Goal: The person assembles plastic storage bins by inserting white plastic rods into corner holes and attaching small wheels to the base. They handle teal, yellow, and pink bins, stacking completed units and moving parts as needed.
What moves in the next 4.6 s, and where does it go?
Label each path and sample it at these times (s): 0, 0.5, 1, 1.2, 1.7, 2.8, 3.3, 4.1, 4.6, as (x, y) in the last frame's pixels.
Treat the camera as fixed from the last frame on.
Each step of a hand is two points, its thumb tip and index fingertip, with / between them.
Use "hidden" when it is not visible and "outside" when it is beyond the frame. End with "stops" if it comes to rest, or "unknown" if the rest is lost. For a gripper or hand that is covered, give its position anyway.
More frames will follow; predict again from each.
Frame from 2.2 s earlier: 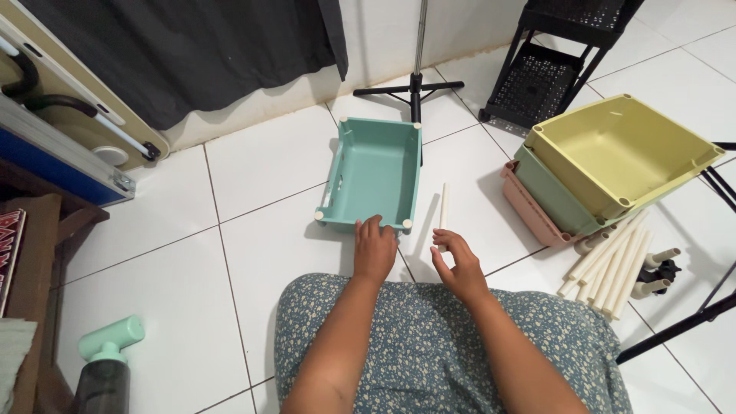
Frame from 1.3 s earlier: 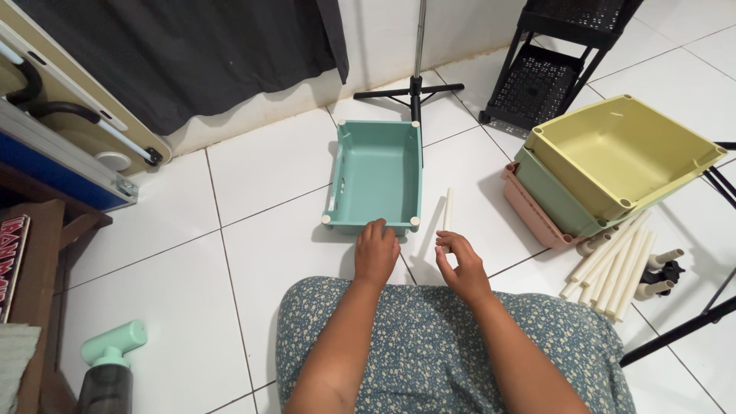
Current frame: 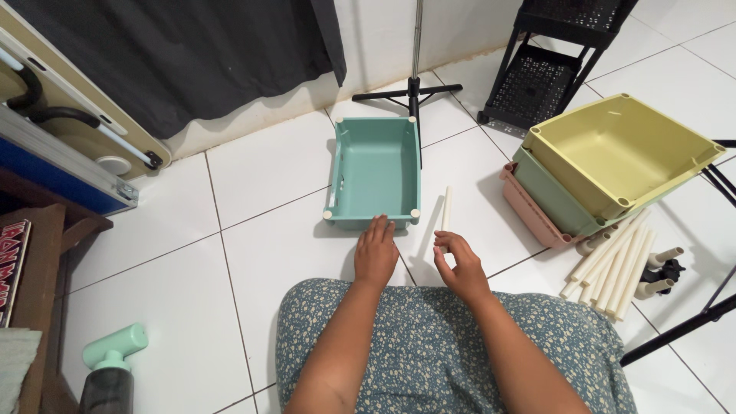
white plastic rod: (446, 215) (433, 204) (427, 189) (420, 203) (411, 209) (504, 154) (694, 205) (652, 254) hidden
left hand: (391, 243)/(391, 223) (386, 246)/(395, 228) (385, 250)/(399, 234) (385, 251)/(399, 234) (385, 252)/(399, 234) (500, 208)/(508, 209) (620, 248)/(631, 238) (627, 269)/(634, 272) (605, 211)/(628, 181)
right hand: (436, 249)/(437, 244) (438, 249)/(437, 244) (435, 250)/(430, 240) (430, 254)/(425, 243) (430, 258)/(426, 247) (505, 220)/(509, 202) (641, 258)/(643, 250) (617, 283)/(639, 276) (596, 230)/(632, 221)

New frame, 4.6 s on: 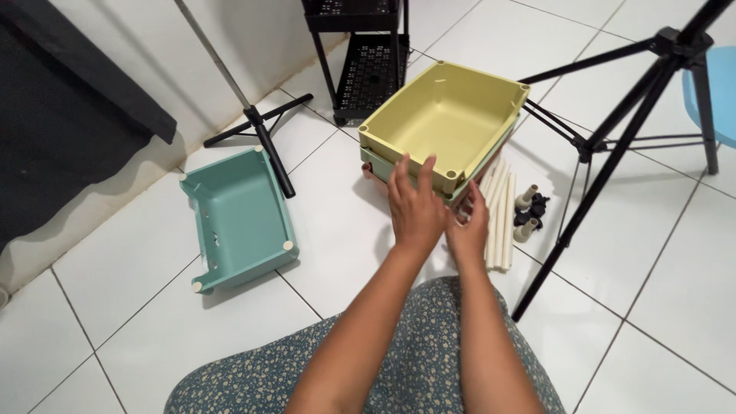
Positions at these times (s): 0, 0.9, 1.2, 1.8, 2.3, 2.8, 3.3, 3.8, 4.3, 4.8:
teal plastic bin: (239, 220) (239, 220) (239, 220) (239, 220) (239, 220) (239, 220) (222, 286) (222, 233) (192, 228) (162, 219)
yellow plastic bin: (445, 122) (453, 101) (407, 91) (201, 177) (181, 201) (190, 220) (182, 220) (145, 215) (122, 194) (97, 181)
sage green plastic bin: (383, 168) (370, 156) (335, 171) (250, 258) (230, 267) (180, 298) (183, 292) (201, 227) (175, 217) (148, 207)
left hand: (432, 196)/(434, 163) (426, 191)/(434, 172) (400, 197)/(399, 173) (228, 266)/(207, 244) (212, 281)/(188, 252) (245, 274)/(227, 260) (247, 261)/(249, 239) (178, 277)/(183, 266) (136, 269)/(146, 253) (100, 247)/(106, 243)
right hand: (446, 207)/(472, 187) (440, 194)/(442, 195) (419, 200)/(424, 198) (283, 244)/(291, 242) (266, 251)/(273, 246) (277, 257)/(275, 245) (292, 245)/(291, 227) (296, 243)/(296, 226) (279, 252)/(277, 236) (276, 253)/(276, 237)

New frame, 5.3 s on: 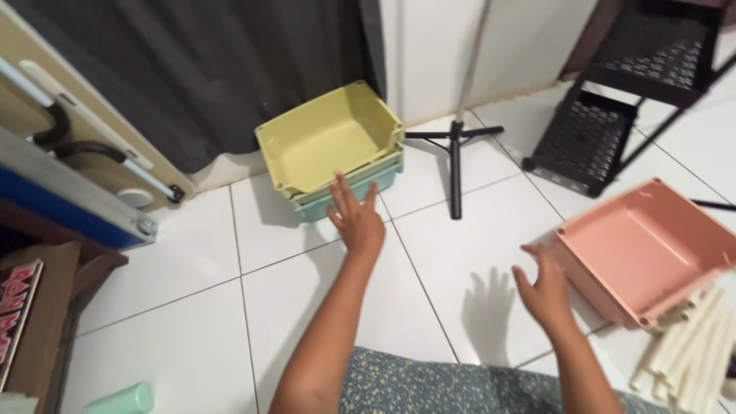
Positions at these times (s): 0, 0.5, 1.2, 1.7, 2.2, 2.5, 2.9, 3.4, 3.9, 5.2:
pink plastic bin: (644, 251) (648, 241) (593, 238) (498, 237) (479, 250) (480, 260) (487, 266) (492, 264) (495, 264) (499, 268)
left hand: (366, 213)/(373, 184) (514, 286)/(521, 258) (513, 298)/(513, 275) (412, 257)/(407, 263) (414, 272)/(405, 276) (419, 275)/(405, 277) (428, 277)/(413, 275) (434, 276)/(419, 273) (441, 280)/(421, 273) (429, 277)/(427, 263)
right hand: (515, 270)/(526, 248) (600, 299)/(611, 279) (634, 284)/(644, 263) (594, 279)/(582, 263) (561, 284)/(554, 272) (558, 294)/(550, 291) (569, 284)/(547, 303) (569, 281)/(544, 303) (547, 282)/(572, 284) (540, 284)/(548, 285)

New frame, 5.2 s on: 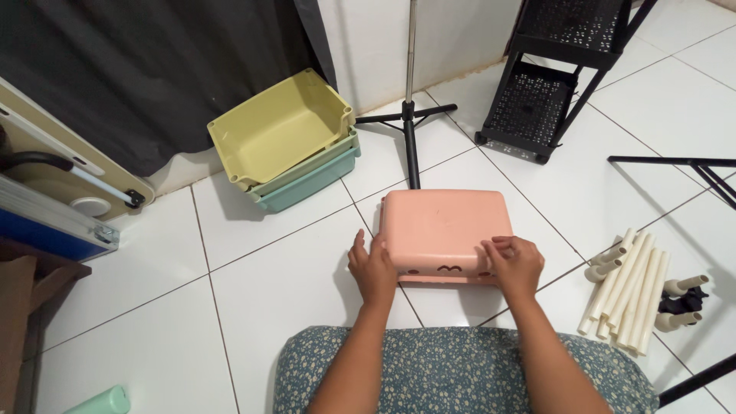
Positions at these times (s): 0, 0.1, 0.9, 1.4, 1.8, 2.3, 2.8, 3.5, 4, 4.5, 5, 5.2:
left hand: (385, 248)/(383, 235) (397, 253)/(396, 234) (404, 252)/(398, 233) (402, 252)/(390, 232) (406, 254)/(397, 233) (414, 258)/(411, 237) (419, 260)/(421, 240) (435, 267)/(435, 249) (446, 254)/(440, 250) (450, 249)/(441, 242) (586, 277)/(597, 271) (618, 290)/(629, 285)
right hand: (486, 246)/(494, 247) (475, 248)/(483, 246) (453, 259)/(455, 237) (452, 260)/(454, 239) (453, 260)/(452, 240) (452, 259)/(451, 240) (450, 259)/(450, 242) (464, 254)/(458, 238) (589, 233)/(597, 216) (639, 280)/(672, 266) (664, 297)/(707, 287) (666, 310)/(690, 298)

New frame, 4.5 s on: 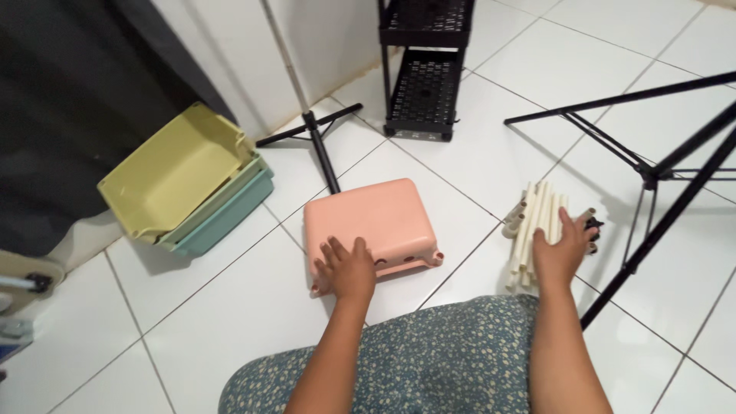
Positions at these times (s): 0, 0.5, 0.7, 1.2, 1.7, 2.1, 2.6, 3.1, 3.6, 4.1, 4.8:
short cream plastic leg: (587, 246) hidden hidden hidden (443, 226) (432, 251) (434, 253) (436, 253) (436, 254) (439, 256) (429, 289)
left hand: (369, 250)/(360, 246) (487, 244)/(494, 236) (515, 248)/(523, 241) (512, 244)/(517, 233) (447, 224)/(435, 215) (441, 257)/(432, 238) (440, 262)/(434, 241) (438, 260)/(435, 241) (438, 262)/(436, 243) (435, 263)/(440, 246) (415, 286)/(412, 262)
right hand: (538, 233)/(560, 213) (563, 241)/(593, 223) (570, 251)/(586, 236) (565, 228)/(577, 214) (467, 225)/(471, 214) (445, 249)/(442, 246) (446, 245)/(440, 252) (441, 241)/(438, 255) (438, 249)/(437, 255) (449, 247)/(443, 245) (432, 256)/(438, 243)

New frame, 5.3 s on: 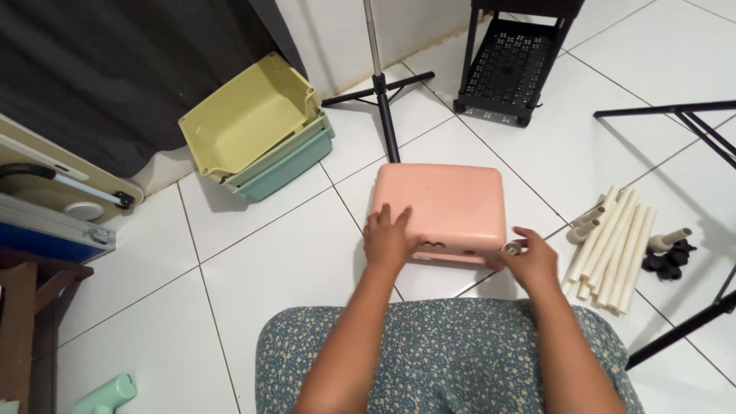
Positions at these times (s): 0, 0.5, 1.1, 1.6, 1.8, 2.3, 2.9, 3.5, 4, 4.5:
pink plastic bin: (439, 212) (458, 200) (461, 205) stops
short cream plastic leg: (508, 251) (541, 232) stops
short cream plastic leg: (582, 231) (587, 234) (593, 238) (590, 221) (576, 189) (424, 216) (392, 240) (395, 236) (399, 239) (401, 241)
left hand: (421, 242)/(409, 212) (441, 229)/(440, 204) (595, 238)/(609, 224) (561, 224)/(568, 213) (538, 204)/(531, 191) (421, 207)/(412, 195) (391, 246)/(382, 225) (394, 244)/(385, 225) (397, 247)/(389, 227) (401, 252)/(392, 230)
right hand: (500, 256)/(517, 230) (545, 225)/(562, 206) (606, 232)/(623, 219) (609, 217)/(617, 212) (590, 204)/(602, 200) (450, 240)/(455, 218) (427, 269)/(412, 236) stops

